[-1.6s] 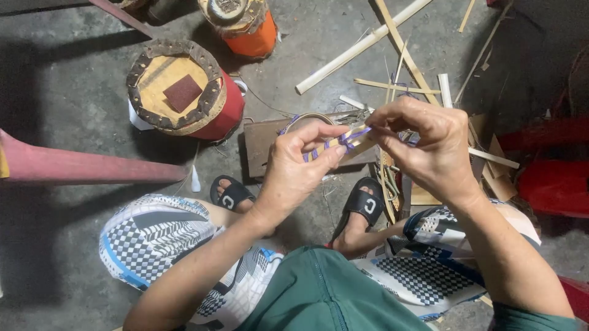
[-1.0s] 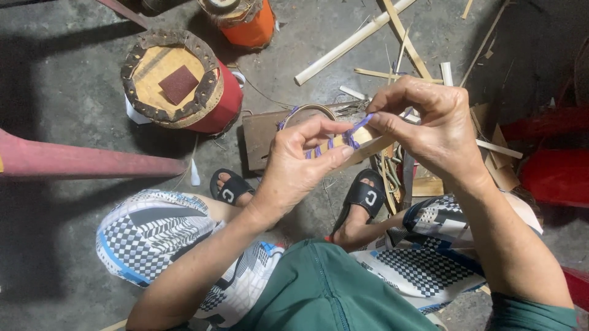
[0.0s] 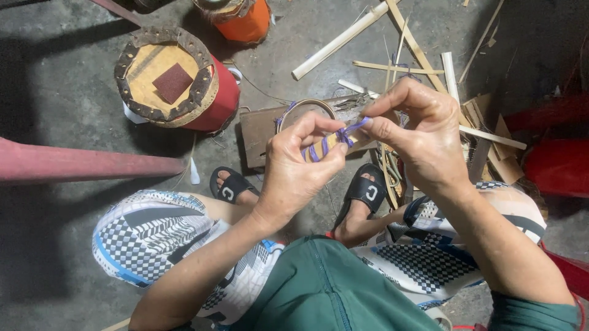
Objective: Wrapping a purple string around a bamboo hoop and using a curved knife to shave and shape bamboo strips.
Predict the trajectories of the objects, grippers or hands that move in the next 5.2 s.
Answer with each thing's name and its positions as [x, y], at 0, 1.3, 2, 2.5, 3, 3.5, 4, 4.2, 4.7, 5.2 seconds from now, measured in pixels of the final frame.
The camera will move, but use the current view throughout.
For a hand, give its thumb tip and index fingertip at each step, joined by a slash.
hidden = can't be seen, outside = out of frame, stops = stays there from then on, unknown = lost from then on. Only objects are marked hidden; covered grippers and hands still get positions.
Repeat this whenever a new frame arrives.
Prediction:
large bamboo hoop: [345, 140] [352, 122] [342, 122] [334, 119] [335, 119] [335, 118] [333, 120] [333, 119] [337, 119] [339, 125]
purple string: [345, 135] [339, 134] [333, 132] [337, 131] [337, 133] [338, 135] [338, 137] [339, 136] [339, 139] [345, 148]
left hand: [338, 153]/[340, 133] [335, 148]/[333, 131] [334, 142]/[329, 130] [332, 142]/[330, 131] [332, 144]/[328, 134] [333, 147]/[331, 133] [332, 147]/[330, 136] [335, 148]/[332, 136] [333, 150]/[332, 135] [336, 156]/[338, 138]
right hand: [363, 128]/[372, 117] [353, 143]/[355, 145] [358, 121]/[353, 119] [349, 118]/[350, 118] [357, 129]/[354, 125] [354, 134]/[357, 130] [355, 133]/[354, 130] [352, 133]/[359, 127] [355, 137]/[358, 139] [360, 150]/[357, 155]

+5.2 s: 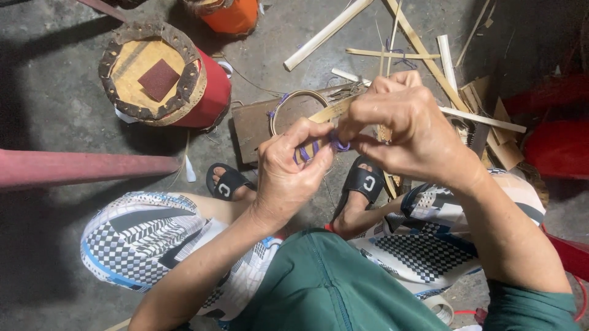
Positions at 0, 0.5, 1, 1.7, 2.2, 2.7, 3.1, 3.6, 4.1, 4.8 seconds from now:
large bamboo hoop: [329, 120] [327, 118] [331, 132] [345, 128] [328, 117] [328, 119] [327, 118] [341, 110] [318, 113] [352, 93]
purple string: [336, 143] [324, 133] [334, 127] [333, 123] [306, 105] [310, 106] [307, 111] [306, 115] [299, 128] [333, 115]
left hand: [327, 151]/[329, 132] [321, 140]/[318, 136] [334, 139]/[330, 135] [338, 124]/[335, 120] [308, 110]/[303, 111] [306, 115]/[303, 116] [304, 109]/[298, 109] [294, 102]/[301, 112] [293, 108]/[290, 110] [325, 125]/[329, 105]
right hand: [352, 144]/[348, 150] [343, 136]/[341, 136] [339, 126]/[344, 125] [341, 128]/[346, 124] [311, 135]/[321, 116] [312, 129]/[316, 124] [312, 139]/[315, 137] [327, 124]/[325, 132] [339, 124]/[340, 132] [404, 69]/[396, 74]

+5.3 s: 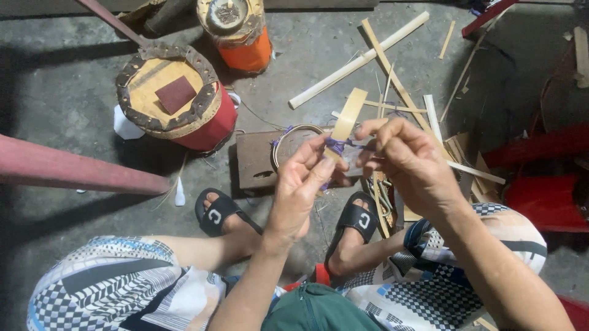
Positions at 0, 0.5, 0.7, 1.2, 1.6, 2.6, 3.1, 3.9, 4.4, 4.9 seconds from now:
large bamboo hoop: [342, 133] [336, 133] [342, 136] [370, 161] [323, 126] [318, 140] [351, 142] [357, 146] [326, 137] [312, 140]
purple string: [337, 145] [333, 151] [331, 160] [340, 167] [360, 170] [331, 164] [300, 158] [317, 147] [350, 163] [344, 165]
left hand: [330, 159]/[338, 135] [332, 163]/[333, 140] [347, 170]/[342, 155] [340, 170]/[345, 146] [340, 171]/[361, 151] [328, 155]/[346, 144] [297, 153]/[309, 146] [308, 157]/[334, 141] [352, 177]/[355, 167] [332, 167]/[338, 152]
right hand: [389, 136]/[382, 145] [354, 159]/[353, 168] [344, 185]/[352, 193] [353, 192]/[357, 212] [366, 180]/[380, 204] [337, 181]/[348, 201] [415, 117]/[415, 123] [386, 145]/[380, 137] [342, 181]/[356, 161] [359, 176]/[364, 197]

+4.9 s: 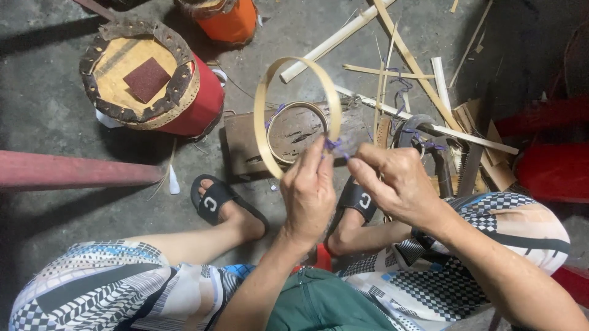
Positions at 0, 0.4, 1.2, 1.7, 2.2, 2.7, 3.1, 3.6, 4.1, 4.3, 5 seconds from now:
large bamboo hoop: [297, 121] [316, 114] [362, 135] [368, 140] [346, 128] [342, 124] [346, 125] [343, 130] [327, 128] [325, 126] [334, 136]
purple string: [335, 147] [336, 151] [339, 158] [344, 159] [337, 150] [341, 155] [340, 156] [347, 161] [352, 165] stops
left hand: [322, 151]/[328, 133] [349, 157]/[358, 139] [338, 163]/[349, 168] [355, 164]/[359, 162] [336, 159]/[341, 141] [342, 166]/[339, 144] [341, 167]/[341, 144] [350, 175]/[347, 149] [354, 175]/[353, 153] [354, 174]/[355, 154] [355, 178]/[360, 155]
right hand: [352, 159]/[359, 182] [367, 148]/[382, 182] [382, 145]/[371, 145] [349, 158]/[358, 177] [363, 155]/[354, 156] [365, 174]/[359, 158] [370, 183]/[360, 170] [371, 175]/[377, 173] [375, 165]/[381, 160] [375, 169]/[379, 166] [366, 160]/[370, 160]

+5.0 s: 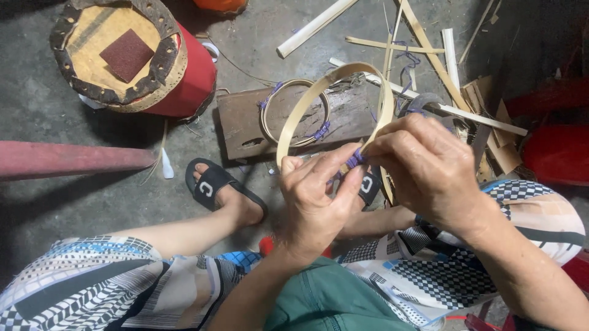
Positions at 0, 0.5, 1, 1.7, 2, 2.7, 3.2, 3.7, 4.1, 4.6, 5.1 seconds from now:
large bamboo hoop: [335, 124] [343, 126] [347, 128] [339, 130] [317, 129] [319, 130] [317, 138] [337, 137] [314, 132] [321, 131] [335, 134]
left hand: [357, 170]/[363, 145] [351, 171]/[355, 149] [363, 175]/[367, 154] [362, 179]/[363, 154] [347, 168]/[349, 141] [355, 166]/[349, 150] [347, 168]/[345, 149] [355, 172]/[351, 153] [353, 166]/[350, 146] [353, 165]/[347, 138] [355, 169]/[347, 141]
right hand: [370, 151]/[374, 151] [374, 158]/[376, 150] [383, 155]/[376, 153] [380, 155]/[372, 157] [363, 155]/[367, 148] [364, 148]/[370, 149] [351, 151]/[355, 146] [379, 154]/[384, 147] [369, 141]/[372, 142] [359, 148]/[365, 150] [368, 159]/[364, 148]

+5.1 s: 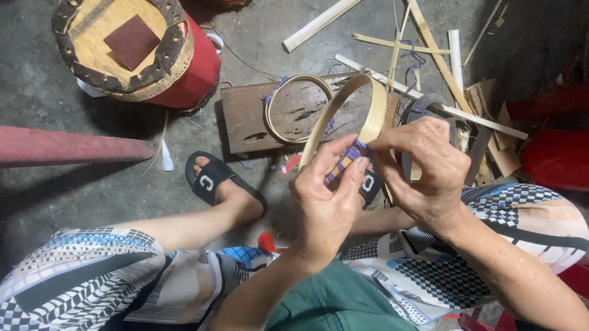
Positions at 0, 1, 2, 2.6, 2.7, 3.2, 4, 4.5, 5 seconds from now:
large bamboo hoop: [343, 131] [354, 129] [354, 123] [334, 122] [337, 124] [356, 124] [387, 161] [370, 151] [367, 125]
purple string: [354, 151] [367, 158] [365, 148] [365, 149] [367, 150] [366, 167] [372, 164] [357, 179] [310, 134]
left hand: [363, 166]/[356, 138] [361, 168]/[363, 153] [354, 159]/[356, 167] [353, 167]/[357, 170] [354, 169]/[359, 169] [353, 172]/[349, 169] [368, 179]/[378, 158] [376, 181]/[389, 170] [309, 140]/[329, 130]
right hand: [375, 157]/[372, 146] [387, 152]/[383, 154] [360, 172]/[367, 156] [363, 165]/[365, 162] [369, 168]/[365, 165] [364, 184]/[362, 187] [378, 182]/[367, 153] [369, 145]/[382, 152] [400, 119]/[392, 55]

